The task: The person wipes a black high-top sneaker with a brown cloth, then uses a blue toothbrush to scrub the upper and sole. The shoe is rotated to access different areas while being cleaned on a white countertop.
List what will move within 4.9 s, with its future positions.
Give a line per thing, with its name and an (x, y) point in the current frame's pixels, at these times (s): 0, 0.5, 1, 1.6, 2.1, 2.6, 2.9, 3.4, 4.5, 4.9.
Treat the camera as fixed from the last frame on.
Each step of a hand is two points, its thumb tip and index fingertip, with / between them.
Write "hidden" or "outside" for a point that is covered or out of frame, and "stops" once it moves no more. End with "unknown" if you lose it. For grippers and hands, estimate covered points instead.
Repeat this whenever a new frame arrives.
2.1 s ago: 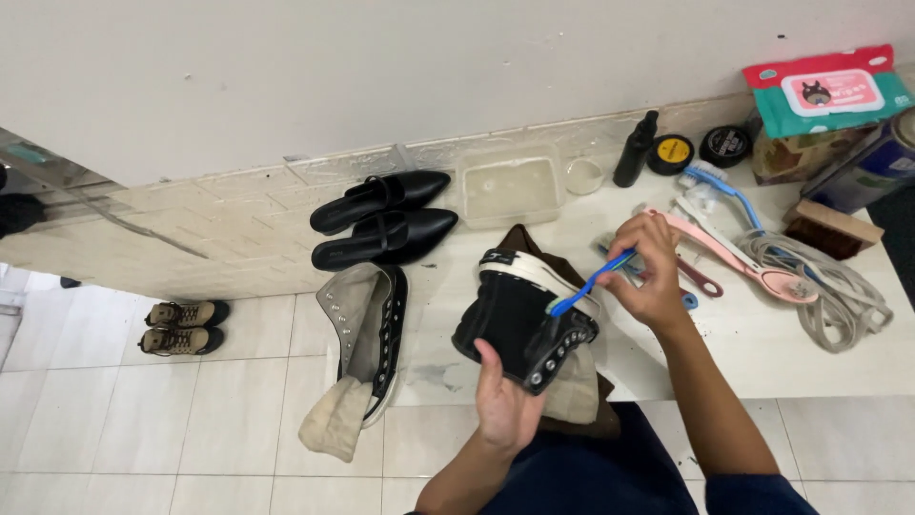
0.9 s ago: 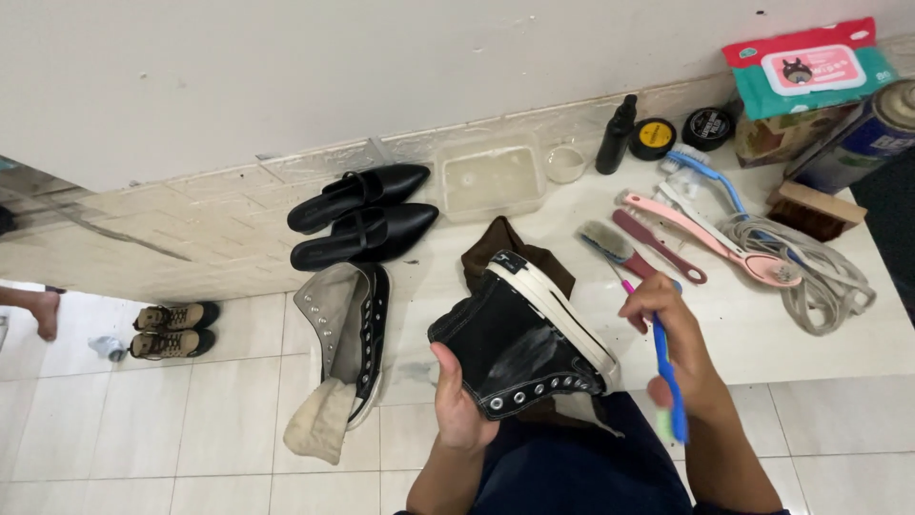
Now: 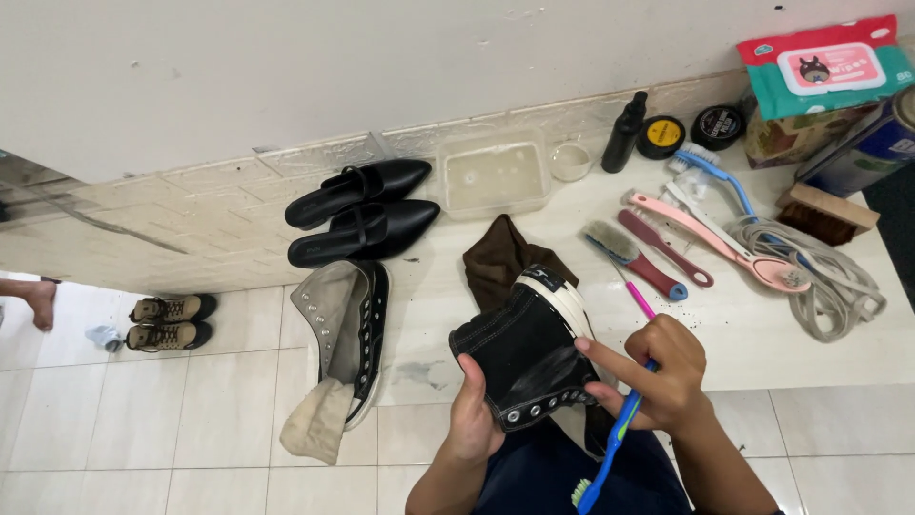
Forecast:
black high-top sneaker: (529, 351) (530, 352) (508, 330) (503, 330) (501, 331) (506, 329) (513, 329) (525, 334) (529, 340) (527, 341)
blue toothbrush: (618, 431) (617, 431) (622, 233) (549, 171) (589, 135) (617, 181) (595, 303) (582, 365) (600, 349) (611, 330)
left hand: (460, 357)/(522, 326) (465, 357)/(530, 326) (417, 327)/(475, 292) (409, 330)/(467, 295) (414, 331)/(470, 295) (454, 335)/(494, 307) (456, 337)/(513, 306) (482, 352)/(559, 327) (477, 358)/(541, 324) (471, 358)/(534, 322)
right hand: (592, 384)/(583, 342) (589, 384)/(586, 341) (641, 236)/(656, 206) (549, 158)/(564, 154) (614, 115)/(613, 123) (639, 172)/(646, 179) (597, 302)/(608, 287) (596, 352)/(605, 332) (613, 336)/(622, 320) (615, 334)/(629, 316)

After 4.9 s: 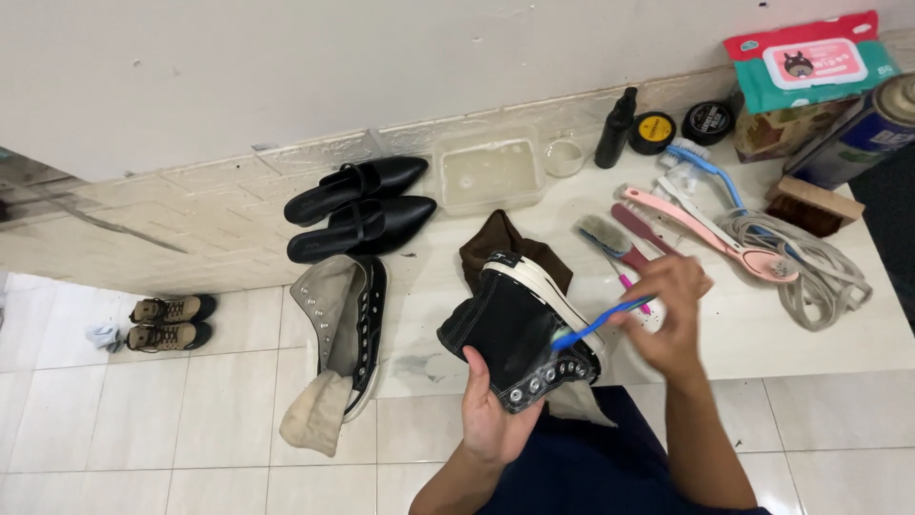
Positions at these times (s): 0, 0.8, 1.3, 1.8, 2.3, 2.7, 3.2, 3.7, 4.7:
black high-top sneaker: (520, 330) (519, 337) (517, 337) (511, 339) (504, 347) (490, 350) (495, 336) (512, 318) (523, 328)
blue toothbrush: (602, 319) (598, 326) (575, 346) (562, 364) (594, 201) (562, 128) (595, 119) (543, 343) (598, 272)
left hand: (465, 347)/(527, 312) (472, 357)/(537, 319) (475, 362)/(555, 332) (472, 363)/(542, 328) (433, 367)/(496, 324) (411, 368)/(464, 324) (412, 351)/(470, 303) (455, 346)/(510, 294) (473, 351)/(538, 308)
right hand: (606, 323)/(619, 305) (597, 332)/(612, 316) (579, 346)/(592, 326) (579, 343)/(590, 329) (588, 199)/(611, 199) (555, 129)/(579, 119) (600, 124)/(608, 121) (562, 304)/(572, 292) (596, 264)/(612, 252)

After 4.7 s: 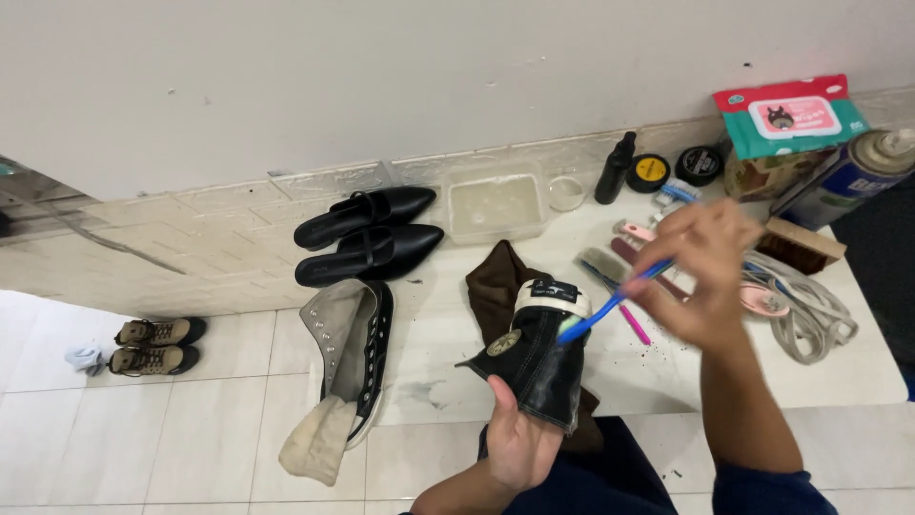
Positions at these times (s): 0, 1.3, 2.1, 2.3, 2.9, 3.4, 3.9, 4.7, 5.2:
black high-top sneaker: (538, 353) (520, 358) (492, 358) (497, 356) (506, 352) (506, 359) (506, 363) (523, 366) (531, 373)
blue toothbrush: (613, 300) (589, 313) (592, 161) (571, 180) (565, 311) (590, 300) (586, 315) (586, 359) (588, 361)
left hand: (489, 375)/(551, 334) (463, 387)/(520, 342) (414, 396)/(463, 341) (435, 393)/(472, 339) (459, 381)/(512, 330) (466, 386)/(521, 339) (463, 388)/(521, 344) (469, 401)/(542, 347) (477, 405)/(553, 358)
right hand: (611, 293)/(626, 282) (589, 309)/(593, 303) (604, 136)/(612, 148) (597, 167)/(592, 175) (570, 311)/(574, 295) (593, 311)/(595, 290) (590, 324)/(592, 303) (591, 374)/(597, 337) (591, 372)/(604, 342)

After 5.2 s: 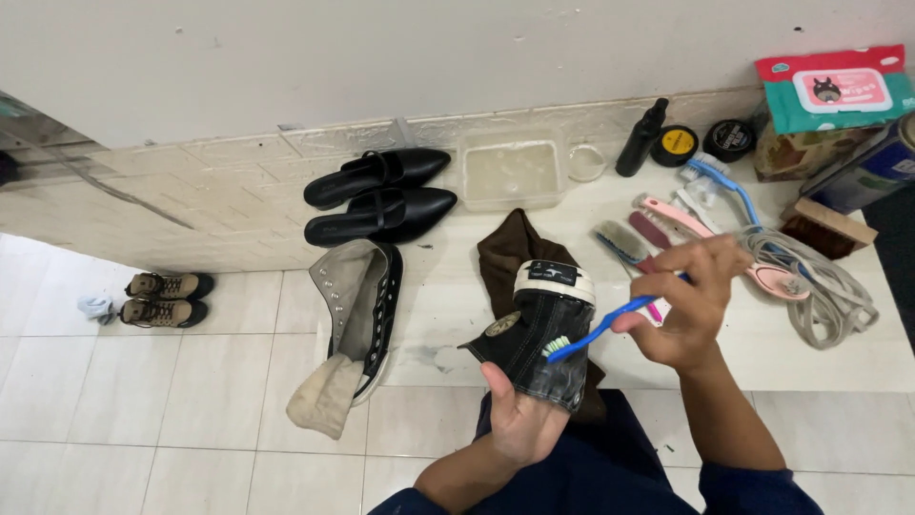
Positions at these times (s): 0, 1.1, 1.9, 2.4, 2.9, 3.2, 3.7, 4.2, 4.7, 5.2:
black high-top sneaker: (540, 336) (526, 336) (520, 338) (508, 329) (501, 328) (494, 320) (489, 320) (488, 313) (505, 313) (511, 310)
blue toothbrush: (602, 326) (607, 309) (597, 312) (591, 301) (601, 265) (551, 165) (602, 134) (590, 238) (553, 297) (568, 300)
left hand: (485, 365)/(564, 323) (460, 363)/(539, 323) (475, 359)/(535, 321) (450, 345)/(509, 308) (438, 343)/(497, 305) (460, 368)/(480, 313) (490, 373)/(484, 320) (483, 360)/(475, 311) (477, 359)/(505, 311) (462, 353)/(506, 299)
right hand: (605, 336)/(620, 307) (614, 308)/(620, 293) (604, 312)/(609, 294) (589, 308)/(595, 288) (612, 252)/(614, 250) (548, 164)/(572, 161) (618, 124)/(622, 120) (608, 228)/(606, 222) (555, 299)/(569, 275) (565, 308)/(575, 287)

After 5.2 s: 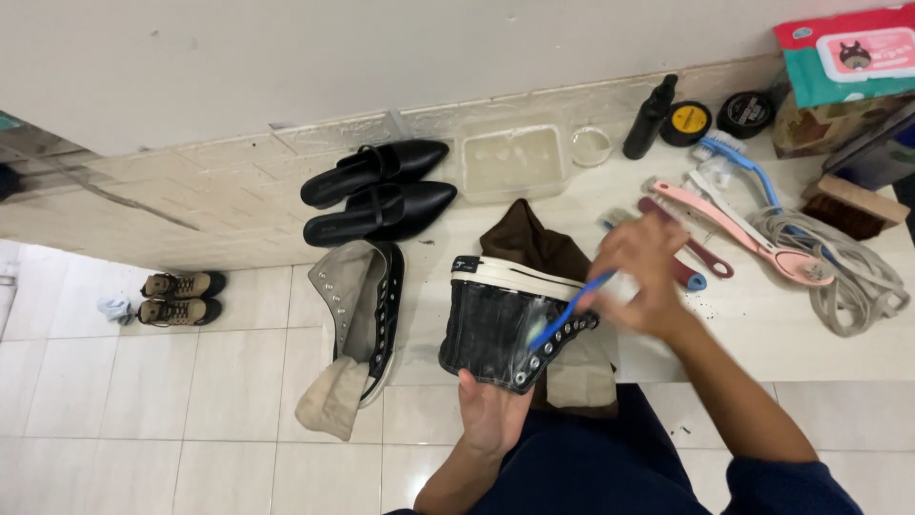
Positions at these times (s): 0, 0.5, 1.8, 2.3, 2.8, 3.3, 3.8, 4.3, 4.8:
black high-top sneaker: (512, 320) (511, 322) (506, 324) (505, 323) (491, 328) (501, 313) (504, 308) (524, 305) (533, 304)
blue toothbrush: (572, 306) (591, 289) (583, 300) (583, 305) (559, 147) (586, 141) (572, 284) (585, 312) (566, 310)
left hand: (463, 369)/(507, 307) (435, 368)/(499, 302) (441, 368)/(480, 309) (449, 364)/(479, 305) (430, 358)/(455, 310) (505, 329)/(475, 299) (487, 318)/(498, 294) (499, 334)/(522, 340) (493, 326)/(536, 328)
right hand: (569, 314)/(579, 292) (585, 300)/(597, 280) (581, 308)/(598, 281) (589, 299)/(606, 275) (552, 145)/(577, 131) (610, 103)/(612, 99) (568, 274)/(590, 266) (586, 301)/(604, 292) (565, 299)/(585, 289)

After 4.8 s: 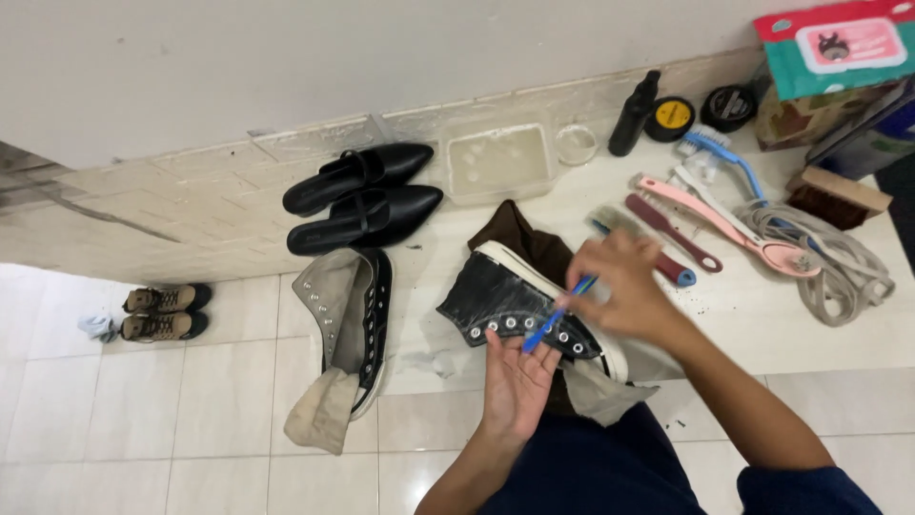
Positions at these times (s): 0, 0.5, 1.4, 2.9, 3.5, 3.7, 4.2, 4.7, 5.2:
black high-top sneaker: (526, 305) (526, 301) (534, 301) (557, 296) (590, 328) stops
blue toothbrush: (560, 310) (583, 317) (635, 297) (641, 329) (611, 352) (639, 312) (614, 340) (598, 340) (641, 303)
left hand: (486, 329)/(530, 329) (507, 322)/(522, 336) (523, 328)/(558, 319) (571, 332)/(565, 288) (529, 325)/(598, 315) (526, 339)/(598, 314) (520, 336)/(601, 315) (536, 338)/(605, 322) (540, 336)/(604, 313)
right hand: (559, 299)/(578, 288) (586, 307)/(603, 292) (622, 304)/(640, 292) (636, 315)/(657, 300) (607, 343)/(626, 327) (632, 315)/(643, 305) (619, 327)/(630, 314) (604, 330)/(614, 314) (642, 299)/(658, 293)

